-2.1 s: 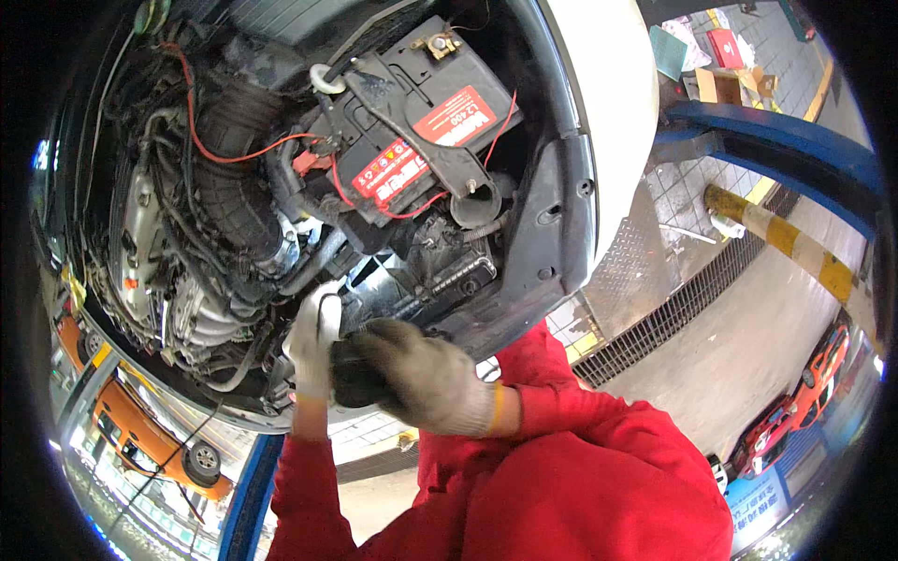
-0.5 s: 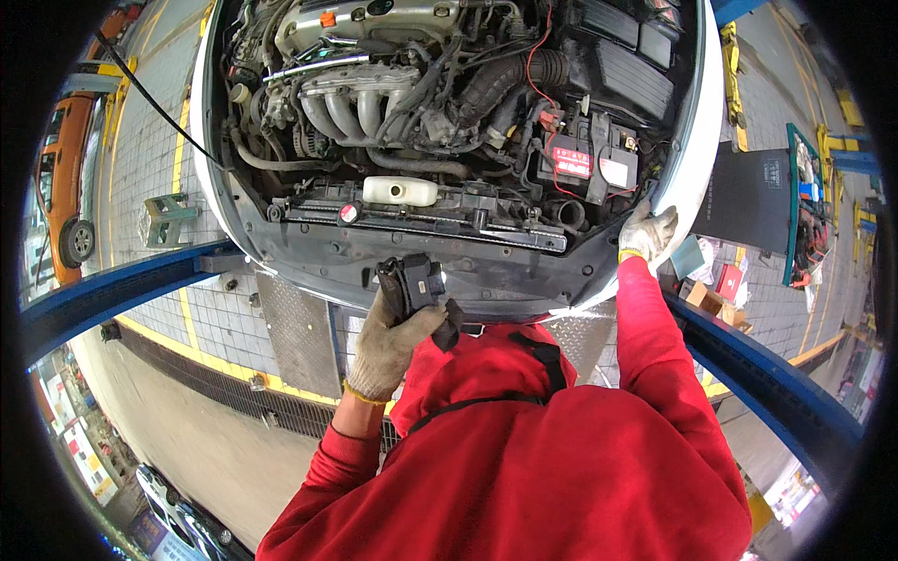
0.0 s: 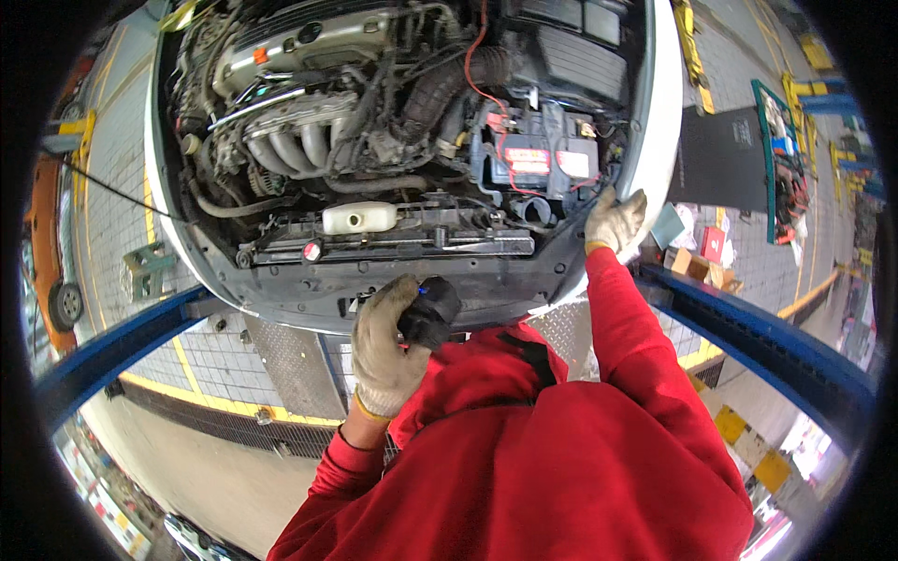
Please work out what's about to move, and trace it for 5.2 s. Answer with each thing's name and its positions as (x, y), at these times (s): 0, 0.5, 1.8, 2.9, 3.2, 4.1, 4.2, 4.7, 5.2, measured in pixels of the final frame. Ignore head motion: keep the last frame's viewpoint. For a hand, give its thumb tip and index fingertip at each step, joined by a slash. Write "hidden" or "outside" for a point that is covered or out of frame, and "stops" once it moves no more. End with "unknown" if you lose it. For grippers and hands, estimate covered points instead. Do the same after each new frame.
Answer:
black headlamp with strap: (429, 309) (448, 319) (280, 160) (296, 21) (298, 28) (300, 39) stops
left hand: (435, 315)/(407, 280) (433, 332)/(436, 305) (296, 154)/(290, 155) (309, 12)/(290, 13) (293, 16)/(276, 19) (472, 329)/(467, 317) (458, 333)/(452, 322) (426, 340)/(417, 330) (428, 306)/(421, 296)
right hand: (610, 189)/(643, 192) (607, 189)/(640, 193) (611, 195)/(643, 198) (612, 200)/(645, 203) (611, 200)/(644, 202) (606, 189)/(641, 193) (605, 191)/(638, 191) (600, 155)/(621, 139) (585, 62)/(594, 48)

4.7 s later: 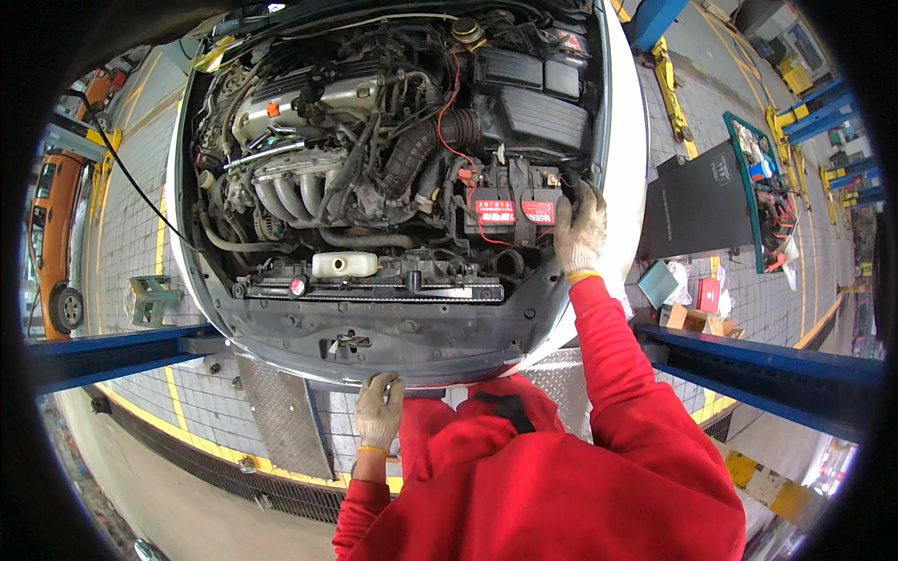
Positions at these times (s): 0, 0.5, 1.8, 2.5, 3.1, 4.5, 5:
left hand: (399, 383)/(391, 374) (399, 346)/(394, 336) (455, 156)/(439, 133) (452, 157)/(442, 135) (456, 159)/(448, 139) (456, 158)/(449, 144) (458, 160)/(450, 148)
right hand: (563, 200)/(582, 182) (544, 115)/(553, 101) (530, 94)/(543, 79) (451, 112)/(441, 109) (445, 112)/(441, 106) (436, 112)/(446, 112) (434, 109)/(445, 110)

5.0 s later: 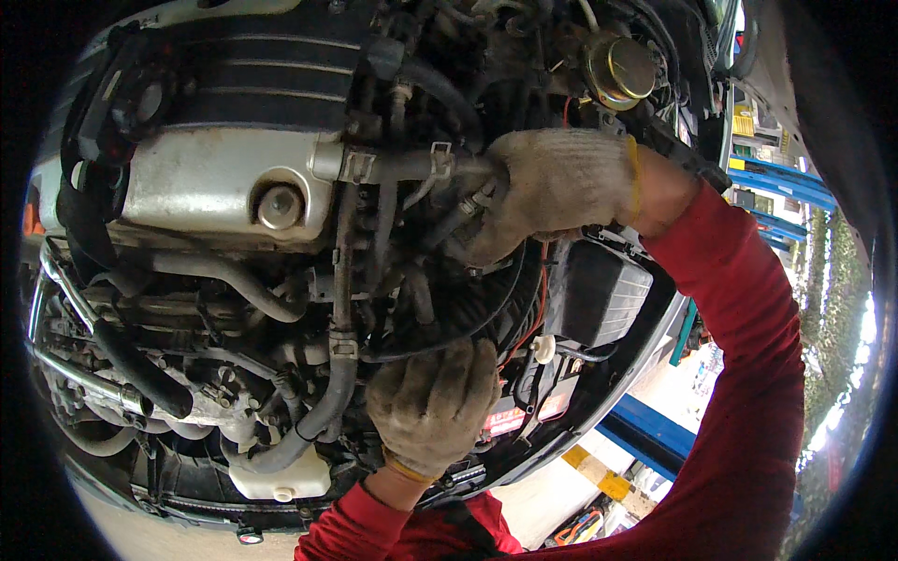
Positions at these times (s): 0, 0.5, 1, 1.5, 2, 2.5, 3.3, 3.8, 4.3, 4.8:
left hand: (486, 372)/(479, 349) (488, 371)/(482, 348) (499, 382)/(490, 350) (476, 348)/(485, 330) (492, 400)/(480, 375) (496, 359)/(477, 287) (491, 353)/(479, 301) (501, 411)/(510, 377) (491, 359)/(484, 315) (493, 357)/(486, 313)
right hand: (476, 266)/(473, 227) (473, 273)/(474, 253) (453, 275)/(471, 256) (450, 259)/(474, 243) (451, 264)/(466, 245) (610, 242)/(595, 214) (479, 283)/(477, 228) (461, 231)/(443, 198) (447, 256)/(425, 223) (448, 252)/(405, 232)

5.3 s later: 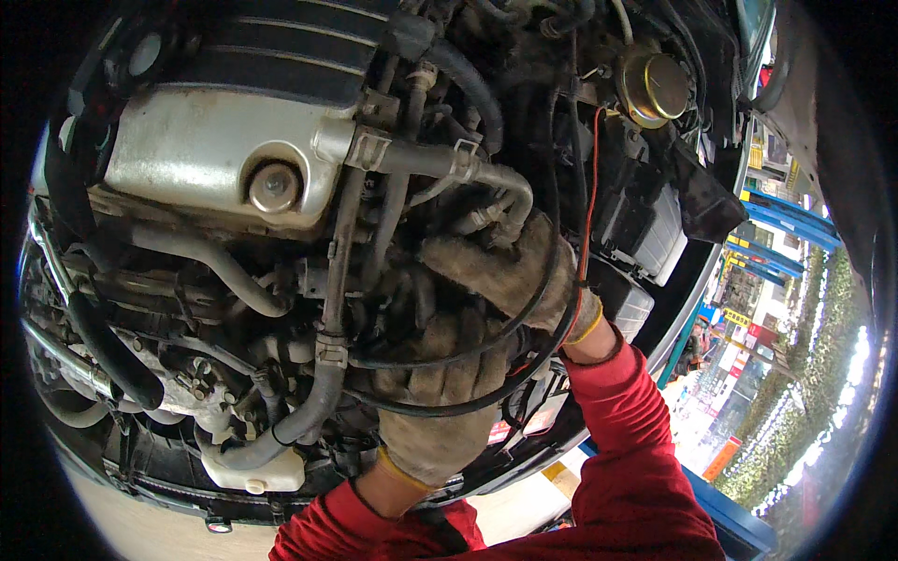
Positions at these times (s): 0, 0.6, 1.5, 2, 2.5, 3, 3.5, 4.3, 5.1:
left hand: (490, 370)/(494, 326) (487, 370)/(493, 331) (474, 379)/(473, 356) (484, 381)/(481, 362) (490, 388)/(491, 369) (495, 397)/(490, 369) (490, 386)/(487, 371) (505, 343)/(488, 313) (498, 327)/(491, 289)
right hand: (452, 261)/(407, 243) (452, 286)/(417, 279) (450, 262)/(438, 241) (455, 264)/(420, 258) (463, 246)/(417, 239) (461, 257)/(450, 216) (462, 256)/(448, 222) (460, 240)/(432, 222) (468, 228)/(450, 198)

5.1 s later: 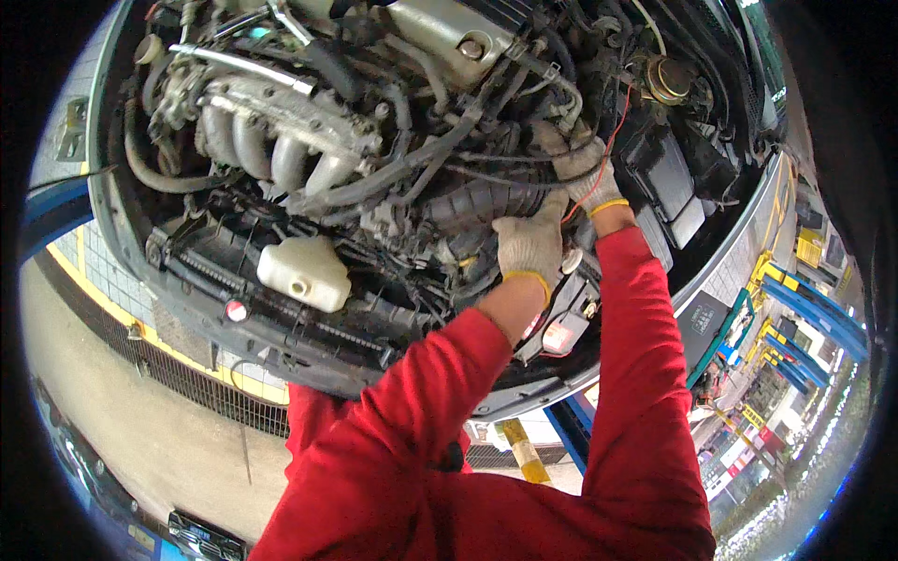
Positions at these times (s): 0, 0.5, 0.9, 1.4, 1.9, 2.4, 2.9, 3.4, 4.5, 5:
left hand: (547, 236)/(550, 205) (353, 359)/(348, 339) (285, 381)/(281, 367) (289, 412)/(284, 402) (299, 439)/(294, 428) (287, 453)/(286, 448) (270, 419)/(270, 415) (270, 391)/(274, 387) (421, 362)/(416, 348) (444, 305)/(436, 292)
right hand: (544, 153)/(537, 131) (574, 331)/(595, 310) (510, 383)/(526, 365) (499, 350)/(512, 335) (522, 341)/(537, 334) (528, 329)/(546, 325) (513, 361)/(539, 341) (473, 391)/(498, 383) (401, 400)/(399, 395) (405, 410)/(404, 406)

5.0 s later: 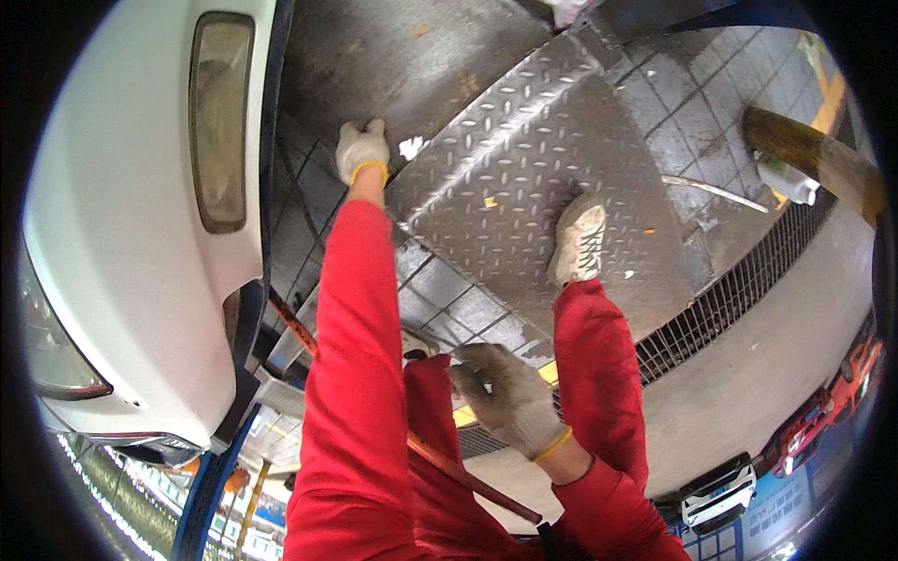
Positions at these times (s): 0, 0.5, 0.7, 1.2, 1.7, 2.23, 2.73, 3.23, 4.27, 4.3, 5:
left hand: (376, 121)/(357, 128) (385, 124)/(364, 133) (379, 127)/(363, 136) (455, 373)/(445, 332) (267, 321)/(271, 319) (283, 283)/(288, 286) (270, 333)/(266, 338) (264, 503)/(264, 490) unknown
right hand: (452, 371)/(463, 355) (454, 359)/(454, 346) (451, 360)/(450, 347) (468, 312)/(451, 323) (462, 395)/(450, 391) (445, 380)/(441, 377) (437, 432)/(436, 419) (342, 358)/(338, 302) unknown

